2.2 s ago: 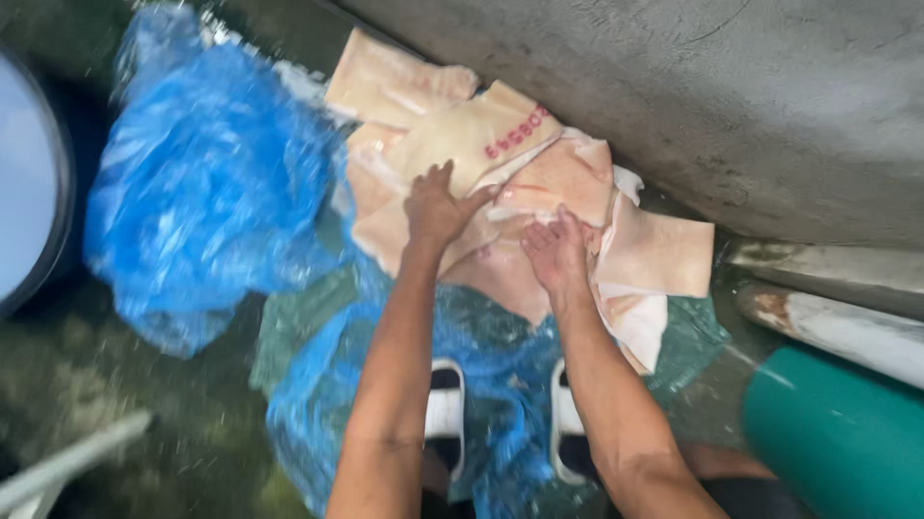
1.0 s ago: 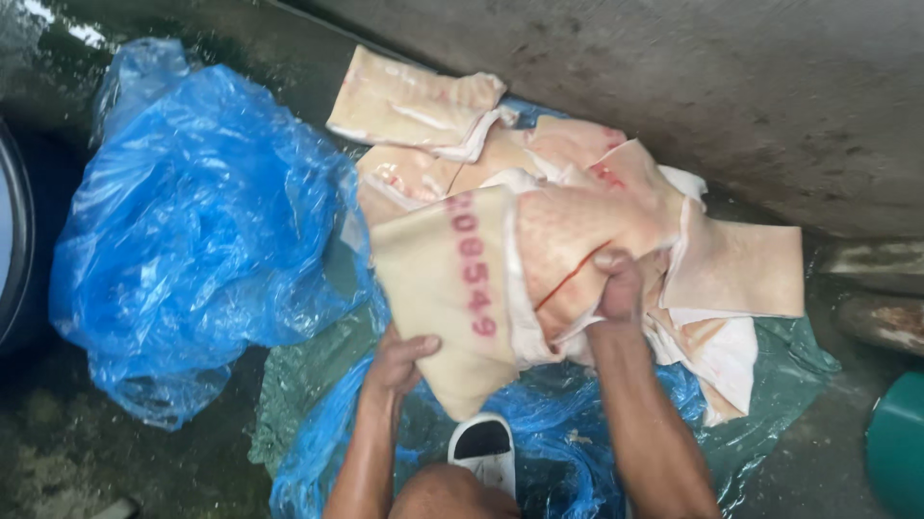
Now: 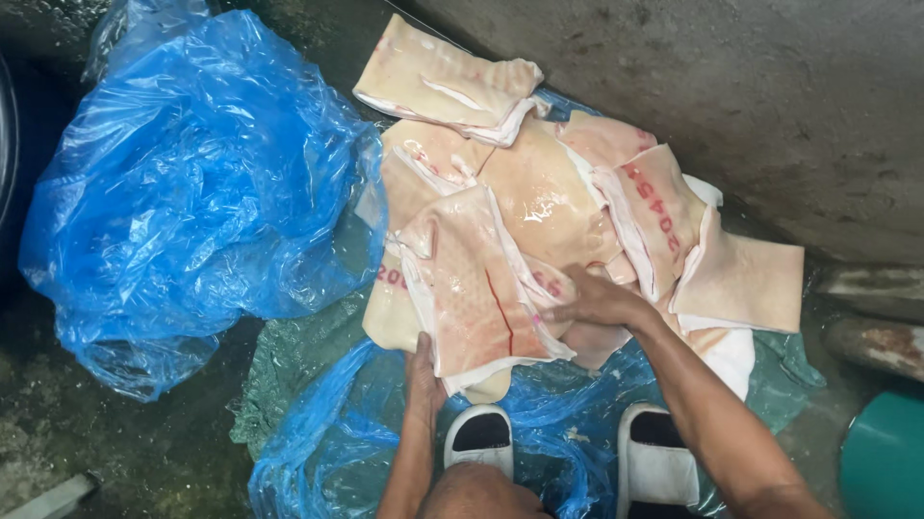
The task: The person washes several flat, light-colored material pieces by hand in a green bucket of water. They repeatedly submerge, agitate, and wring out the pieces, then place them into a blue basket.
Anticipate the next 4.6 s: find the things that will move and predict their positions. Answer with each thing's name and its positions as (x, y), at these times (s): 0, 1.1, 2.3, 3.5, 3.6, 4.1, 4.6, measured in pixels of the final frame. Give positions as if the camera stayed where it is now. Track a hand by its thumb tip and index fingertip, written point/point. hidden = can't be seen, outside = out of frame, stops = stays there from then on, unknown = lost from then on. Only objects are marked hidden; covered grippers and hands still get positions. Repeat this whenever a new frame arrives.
stack of pale pork skins with red stamps: (465, 296) (444, 290) (458, 291) (514, 295) (554, 280) hidden hidden
left hand: (424, 338)/(417, 323) (425, 326)/(419, 314) (420, 336)/(411, 314) (453, 345)/(445, 304) (479, 334)/(469, 285) unknown
right hand: (551, 320)/(559, 289) (528, 210)/(576, 177) (477, 256)/(514, 203) (575, 285)/(537, 247) (627, 285)/(576, 244) unknown

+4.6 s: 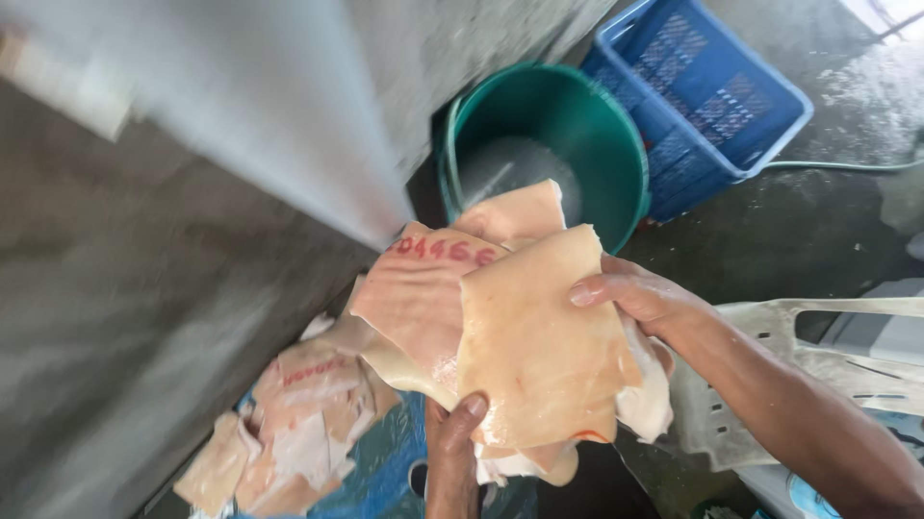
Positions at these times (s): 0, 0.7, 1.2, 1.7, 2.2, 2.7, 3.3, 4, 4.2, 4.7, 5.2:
stack of pale pork skins with red stamps: (513, 332) (574, 152) (574, 200) (544, 184) (552, 190) (568, 178) (546, 150) (592, 167) (592, 167) (592, 167) hidden
left hand: (481, 400)/(466, 353) (625, 77)/(606, 68) (584, 108)/(564, 116) (631, 128)/(587, 105) (629, 154)/(591, 157) (646, 123)/(640, 108) (598, 74)/(593, 37) (458, 243)/(438, 239) (441, 285)/(414, 282) (420, 318)/(396, 313) (388, 379)/(372, 384)
right hand: (578, 294)/(544, 261) (701, 15)/(669, 31) (634, 75)/(626, 84) (645, 134)/(660, 99) (648, 152)/(674, 127) (678, 108)/(682, 95) (604, 60)/(604, 45) (484, 238)/(481, 229) (472, 265)/(475, 254) (475, 299)/(472, 289) (450, 335)/(461, 320)

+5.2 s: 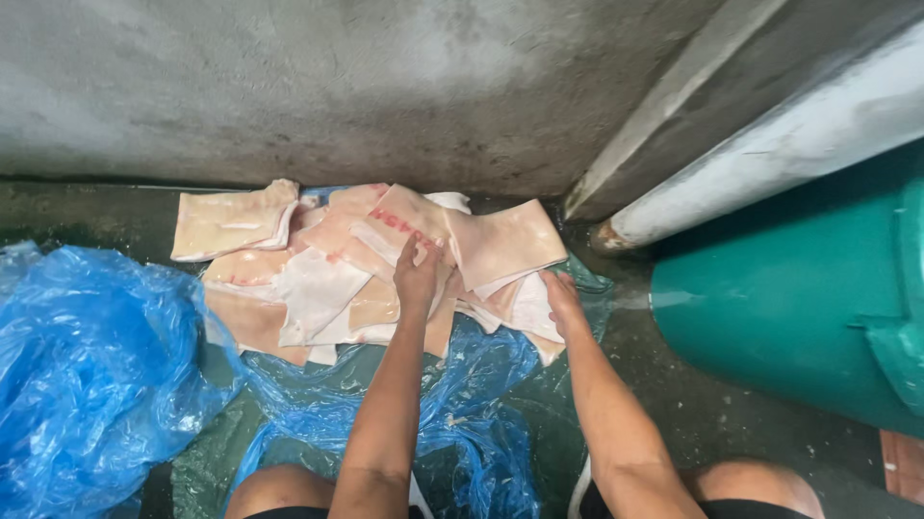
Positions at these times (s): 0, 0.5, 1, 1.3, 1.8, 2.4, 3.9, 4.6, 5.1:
stack of white and tan pork skins: (404, 231) (408, 225) (429, 234) (426, 236) (421, 234) (397, 241) (414, 265) (432, 294) (432, 291)
left hand: (441, 242)/(413, 236) (426, 254)/(376, 254) (410, 249)/(381, 273) (406, 261)/(380, 267) (397, 270)/(394, 270) (368, 257)/(362, 257) (399, 295)/(392, 283) (395, 311)/(406, 315) (388, 307)/(397, 303)
right hand: (541, 270)/(557, 271) (524, 263)/(553, 273) (529, 246)/(525, 253) (519, 252)/(517, 242) (468, 237)/(465, 220) (483, 275)/(513, 246) (543, 292)/(525, 268) (499, 296)/(516, 254) (519, 289)/(518, 282)

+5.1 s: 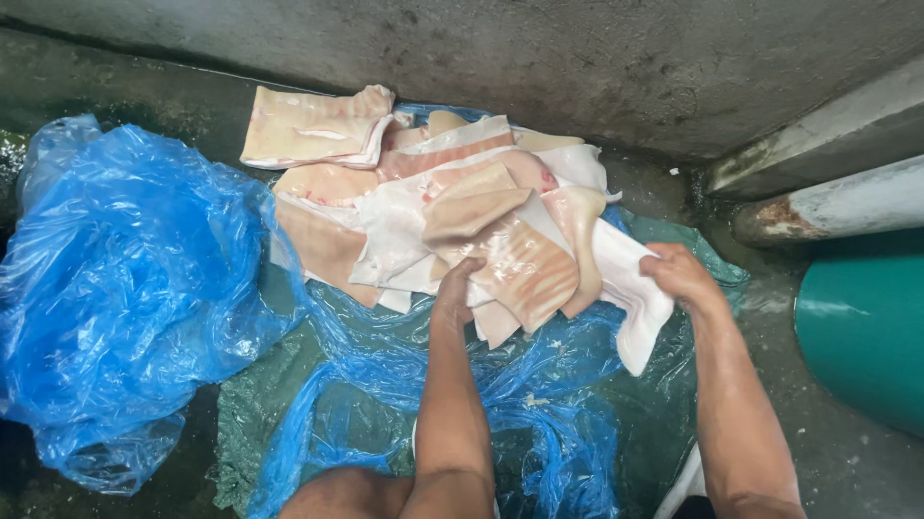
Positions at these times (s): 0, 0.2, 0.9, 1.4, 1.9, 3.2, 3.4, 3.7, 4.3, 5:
stack of white and tan pork skins: (513, 252) (512, 252) (508, 272) (516, 273) (521, 269) outside hidden hidden outside outside
left hand: (482, 260)/(486, 257) (475, 268)/(478, 259) (477, 289)/(483, 280) (450, 270)/(471, 278) (507, 281)/(496, 264) unknown
right hand: (642, 266)/(637, 258) (647, 264)/(639, 249) (615, 295)/(595, 279) (552, 246)/(588, 213) (567, 251)/(567, 235) outside unknown

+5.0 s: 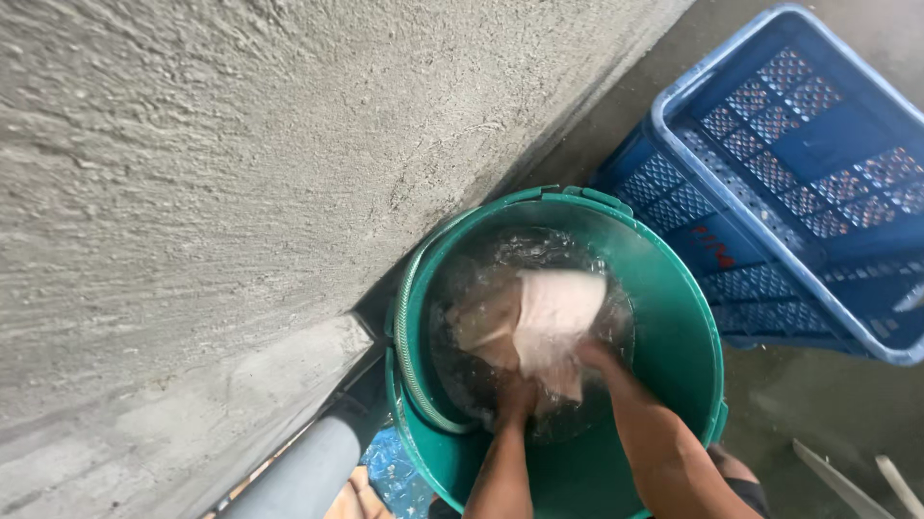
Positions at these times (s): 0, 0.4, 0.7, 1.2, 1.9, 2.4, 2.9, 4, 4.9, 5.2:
stack of white and tan pork skins: (534, 324) (554, 318) (554, 307) (573, 308) (562, 327) (562, 343) (554, 353) (588, 376) stops
small white fat scrap: hidden hidden hidden hidden hidden hidden hidden hidden (700, 308) (842, 333)
left hand: (540, 373)/(513, 357) (569, 369)/(543, 361) (572, 348)/(525, 337) (560, 304)/(517, 305) (575, 360)/(559, 362) (614, 396)/(591, 395) (599, 388)/(568, 394) (482, 387)/(472, 366) (706, 327)/(680, 292) (814, 341)/(776, 294)
right hand: (552, 341)/(576, 340) (564, 283)/(594, 274) (562, 287)/(565, 268) (575, 293)/(576, 275) (567, 270)/(572, 241) (563, 345)/(537, 320) (582, 355)/(588, 340) (506, 366)/(507, 370) (700, 318)/(671, 309) (844, 335)/(837, 321)

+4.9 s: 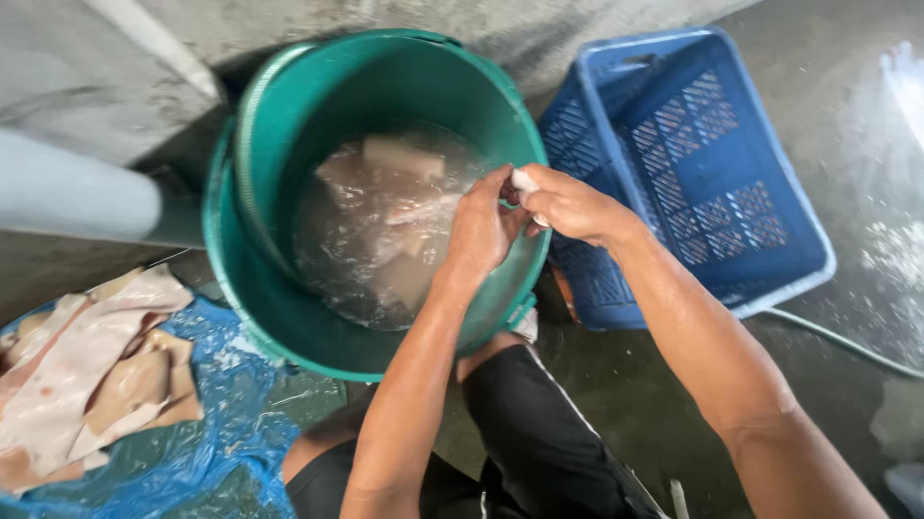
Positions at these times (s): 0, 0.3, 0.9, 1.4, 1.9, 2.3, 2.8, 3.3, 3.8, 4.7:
blue plastic basket: (686, 180) (686, 180) (678, 201) (684, 178) (696, 174) (679, 200) stops
small white fat scrap: (525, 185) (636, 246) hidden hidden hidden (610, 292) (588, 313) (588, 313) (588, 313) hidden
pale pork skin piece: hidden hidden hidden hidden hidden hidden hidden hidden (363, 328) (325, 279)
left hand: (526, 202)/(513, 166) (614, 249)/(598, 205) (640, 261)/(603, 235) (656, 254)/(610, 227) (652, 245)/(611, 220) (605, 299)/(599, 277) (438, 225)/(432, 203) (360, 297)/(365, 284) (346, 290)/(364, 311) (299, 278)/(319, 280)
right hand: (523, 193)/(504, 185) (635, 246)/(635, 236) (724, 313)/(741, 308) (743, 284)/(782, 261) (692, 324)/(696, 318) (627, 303)/(628, 296) (445, 189)/(447, 170) (435, 255)/(433, 252) (358, 365)/(362, 348) (360, 274)/(370, 278)

